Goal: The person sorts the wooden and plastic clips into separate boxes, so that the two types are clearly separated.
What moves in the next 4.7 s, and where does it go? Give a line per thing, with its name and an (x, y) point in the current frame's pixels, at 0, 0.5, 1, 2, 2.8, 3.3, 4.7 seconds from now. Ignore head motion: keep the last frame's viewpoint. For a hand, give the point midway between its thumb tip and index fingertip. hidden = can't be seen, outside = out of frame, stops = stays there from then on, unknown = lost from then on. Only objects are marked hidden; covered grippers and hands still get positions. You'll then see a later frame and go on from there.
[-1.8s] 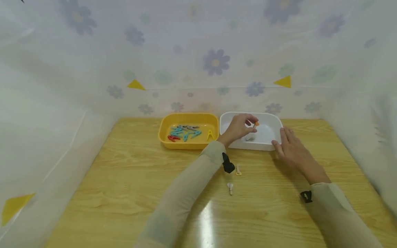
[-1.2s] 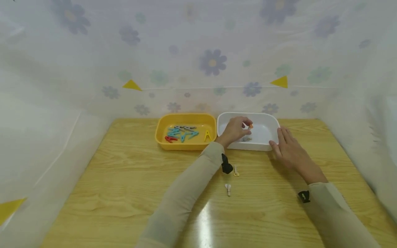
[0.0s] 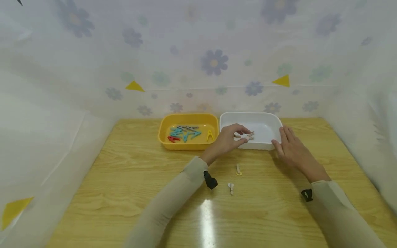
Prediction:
wooden clip with white decoration: (231, 188) (231, 188) (231, 188) (232, 188) (232, 183) (231, 181) (232, 137)
left hand: (251, 138) (240, 156) (232, 172) (234, 186) (233, 183) (233, 180) (232, 137)

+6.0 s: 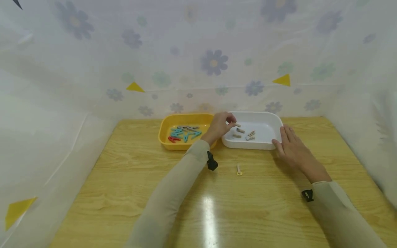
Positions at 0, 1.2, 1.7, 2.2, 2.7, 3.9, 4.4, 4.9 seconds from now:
wooden clip with white decoration: (237, 125) (232, 127) (232, 128) stops
left hand: (238, 123) (237, 126) (240, 131) (241, 142) (238, 153) (244, 172) (244, 170) (247, 164)

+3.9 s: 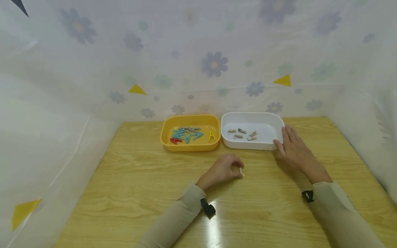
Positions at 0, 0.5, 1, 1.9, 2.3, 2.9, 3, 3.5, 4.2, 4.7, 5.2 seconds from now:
wooden clip with yellow decoration: (241, 172) (242, 171) (245, 166) (242, 144) (243, 138) (242, 131) (243, 131) (244, 127) (246, 125) (248, 126) (248, 134)
left hand: (245, 172) (245, 171) (248, 164) (245, 143) (245, 137) (246, 132) (247, 131) (249, 125) (251, 125) stops

